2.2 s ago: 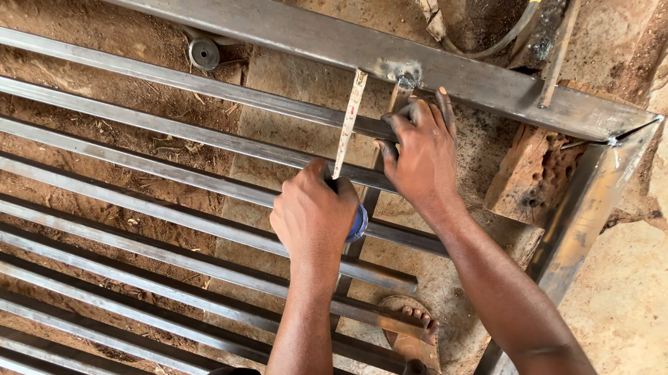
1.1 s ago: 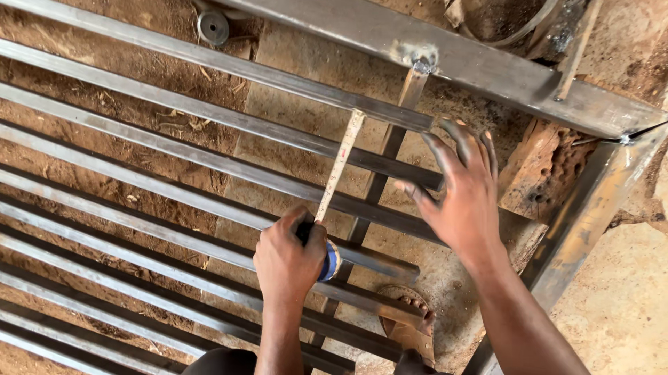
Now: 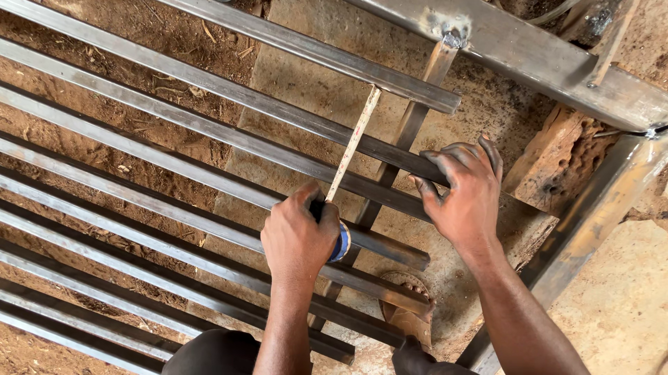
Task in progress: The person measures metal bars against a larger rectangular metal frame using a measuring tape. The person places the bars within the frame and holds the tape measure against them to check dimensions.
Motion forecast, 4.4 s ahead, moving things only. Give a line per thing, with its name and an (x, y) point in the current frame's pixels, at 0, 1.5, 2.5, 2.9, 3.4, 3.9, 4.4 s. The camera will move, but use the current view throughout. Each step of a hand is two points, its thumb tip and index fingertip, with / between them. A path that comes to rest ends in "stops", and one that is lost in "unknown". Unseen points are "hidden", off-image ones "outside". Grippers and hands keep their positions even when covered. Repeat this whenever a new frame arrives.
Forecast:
blue tape measure: (332, 235) (330, 232) (371, 180) (371, 180) (369, 181) (334, 233) (335, 230)
left hand: (324, 207)/(316, 184) (324, 197)/(311, 176) (363, 139)/(345, 120) (360, 142)/(348, 125) (361, 143)/(345, 122) (328, 203)/(317, 185) (327, 201)/(315, 181)
right hand: (416, 179)/(427, 159) (418, 157)/(455, 115) (427, 113)/(440, 89) (429, 110)/(442, 84) (426, 113)/(444, 84) (413, 187)/(432, 143) (418, 183)/(425, 157)

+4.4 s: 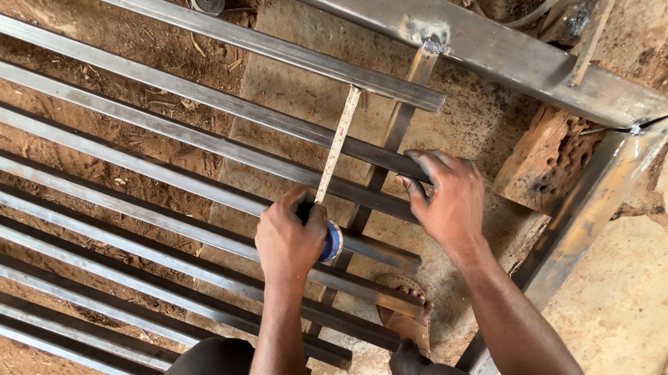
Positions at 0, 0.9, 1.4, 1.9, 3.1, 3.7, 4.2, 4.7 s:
blue tape measure: (325, 235) (314, 256) (312, 291) (315, 288) (299, 313) (297, 318) stops
square steel bar: (232, 104) (402, 231) stops
square steel bar: (228, 148) (228, 148) (240, 163) (262, 192) (314, 369) stops
square steel bar: (211, 190) (211, 190) (211, 190) (211, 190) (211, 190) (258, 226) (250, 280) outside
left hand: (315, 207)/(304, 188) (306, 227)/(294, 211) (308, 263)/(295, 253) (306, 261)/(290, 245) (291, 294)/(269, 279) (286, 299)/(272, 291) (289, 297)/(272, 289) (288, 300)/(265, 295)
right hand: (407, 187)/(412, 160) (398, 187)/(424, 152) (413, 230)/(424, 205) (414, 229)/(422, 211) (388, 284)/(405, 257) (396, 261)/(401, 245) (397, 269)/(399, 252) (388, 288)/(402, 269)

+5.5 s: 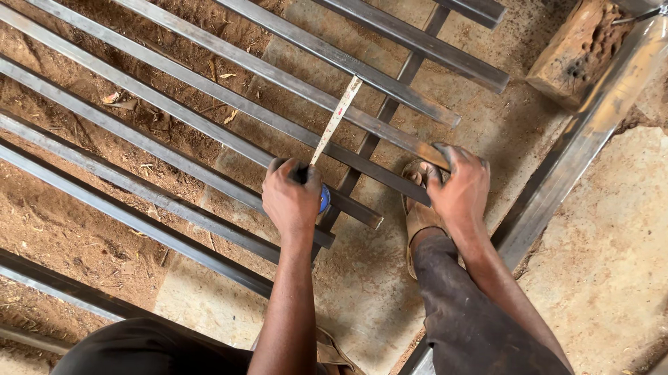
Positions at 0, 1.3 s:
blue tape measure: (315, 193) (294, 231)
square steel bar: (292, 84) (302, 97)
left hand: (311, 171)/(296, 165) (289, 207)/(281, 203)
right hand: (431, 166)/(437, 146) (408, 200)/(424, 181)

